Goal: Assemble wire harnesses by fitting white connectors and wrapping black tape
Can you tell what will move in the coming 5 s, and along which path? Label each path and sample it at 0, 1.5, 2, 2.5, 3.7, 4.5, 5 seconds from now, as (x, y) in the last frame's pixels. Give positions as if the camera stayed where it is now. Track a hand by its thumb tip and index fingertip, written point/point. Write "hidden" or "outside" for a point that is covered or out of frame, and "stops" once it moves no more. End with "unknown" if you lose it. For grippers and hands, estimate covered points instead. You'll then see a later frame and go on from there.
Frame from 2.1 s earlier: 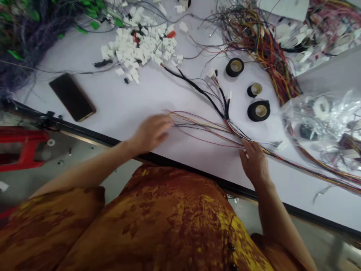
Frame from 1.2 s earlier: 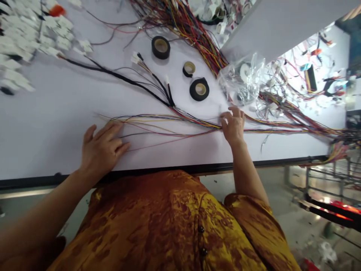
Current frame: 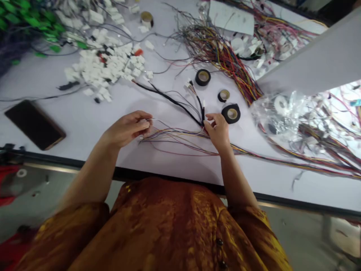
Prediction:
left hand: (149, 124)/(151, 119) (73, 38)/(72, 33) (166, 91)/(178, 81) (39, 141)/(49, 128) (203, 122)/(203, 121) (182, 103)/(182, 100) (192, 103)/(189, 107)
right hand: (207, 121)/(206, 116) (203, 123)/(203, 121) (111, 69)/(103, 20) (218, 181)/(216, 175) (208, 124)/(212, 121) (204, 124)/(205, 118) (202, 124)/(200, 121)

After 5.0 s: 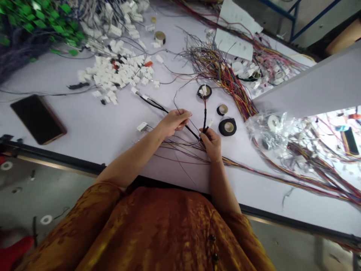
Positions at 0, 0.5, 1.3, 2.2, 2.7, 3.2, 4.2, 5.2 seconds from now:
multicolored wire harness with black taped branches: (202, 140) (202, 140) (196, 135) (201, 135) (197, 132) (193, 129) (201, 139) (201, 135)
left hand: (193, 114)/(190, 118) (195, 124)/(195, 129) (159, 100)/(164, 101) (141, 112)/(144, 106) (142, 146)/(143, 145) (156, 143)/(157, 135) (170, 153)/(181, 151) (144, 106)/(145, 107)
right hand: (201, 135)/(199, 132) (204, 134)/(202, 133) (191, 131)/(190, 134) (203, 130)/(204, 133) (185, 137)/(184, 137) (190, 131)/(189, 132) (179, 124)/(186, 124) (153, 105)/(155, 108)

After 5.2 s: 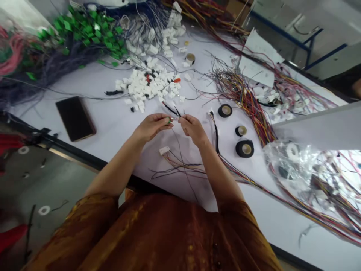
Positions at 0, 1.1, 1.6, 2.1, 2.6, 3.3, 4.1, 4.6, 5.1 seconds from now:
green connector with dark wire: (171, 120) (172, 123) (173, 124) (173, 126) (171, 126) (170, 126) (171, 127) (173, 128) (169, 127)
left hand: (171, 120)/(171, 120) (172, 122)/(169, 124) (173, 124)/(169, 124) (173, 127)/(172, 127) (170, 126)/(173, 120) (170, 122)/(169, 123) (171, 125)/(170, 124) (173, 126)/(172, 126) (172, 125)/(167, 127)
right hand: (179, 119)/(181, 123) (177, 124)/(179, 128) (178, 121)/(181, 128) (176, 127)/(179, 132) (175, 128)/(175, 133) (176, 127)/(178, 132) (177, 128)/(177, 132) (176, 129)/(176, 133) (176, 133)/(174, 136)

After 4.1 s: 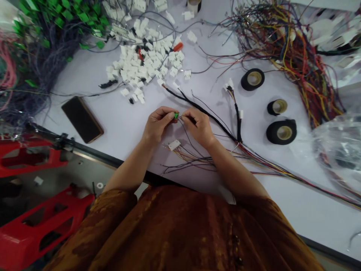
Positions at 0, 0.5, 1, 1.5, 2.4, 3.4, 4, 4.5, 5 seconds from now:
multicolored wire harness with black taped branches: (239, 142) (238, 144) (238, 148) (235, 152) (230, 158) (244, 165) (243, 163) (236, 159) (240, 168)
green connector with dark wire: (176, 116) (178, 117) (172, 118) (166, 128) (170, 125) (167, 124) (170, 123) (181, 118) (192, 152)
large black tape roll: (281, 132) (281, 132) (281, 132) (281, 132) (204, 129) (203, 144) (199, 151) (224, 137) (228, 133)
left hand: (175, 114)/(174, 113) (177, 115)/(177, 115) (174, 117)/(169, 119) (179, 128)/(175, 129) (182, 131)/(178, 129) (179, 124)/(176, 126) (184, 123)/(178, 124) (194, 137)/(193, 125) (219, 160)/(214, 154)
right hand: (183, 117)/(183, 122) (182, 118)/(183, 124) (182, 124)/(180, 126) (199, 136)/(196, 137) (206, 118)/(199, 112) (199, 151)/(197, 136) (201, 159)/(204, 145) (226, 137)/(230, 126) (223, 141)/(224, 130)

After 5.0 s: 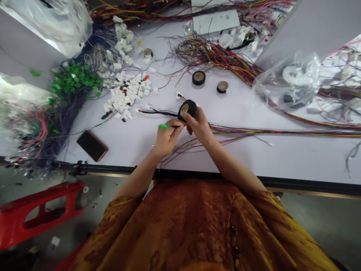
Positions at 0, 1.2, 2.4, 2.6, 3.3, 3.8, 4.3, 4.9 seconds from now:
multicolored wire harness with black taped branches: (200, 126) (209, 123) (213, 127) (209, 126) (210, 127) (208, 127) (209, 125) (208, 123)
green connector with dark wire: (164, 126) (149, 112) (152, 136) (153, 106) (193, 171) (152, 100) (170, 80) (193, 54)
large black tape roll: (187, 111) hidden (209, 116) (216, 120) (199, 123) (214, 119) (221, 124) (200, 130)
left hand: (181, 124)/(182, 126) (178, 114)/(178, 114) (201, 124)/(200, 125) (201, 122)/(198, 121) (207, 138)/(210, 136) (200, 118)/(197, 122) (207, 119)/(206, 118) (210, 117)/(209, 120)

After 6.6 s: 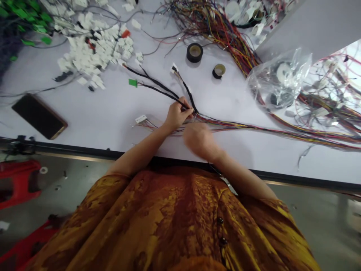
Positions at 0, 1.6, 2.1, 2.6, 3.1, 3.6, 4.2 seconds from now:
multicolored wire harness with black taped branches: (197, 114) (194, 116) (195, 115) (196, 113) (199, 108) (199, 107) (202, 101)
green connector with dark wire: (133, 83) (146, 80) stops
right hand: (195, 119)/(195, 121) (203, 133)/(200, 131) (216, 130)/(212, 129) (216, 125)/(215, 121) (220, 118)/(218, 120) (220, 117)/(216, 118) (223, 110)/(221, 111)

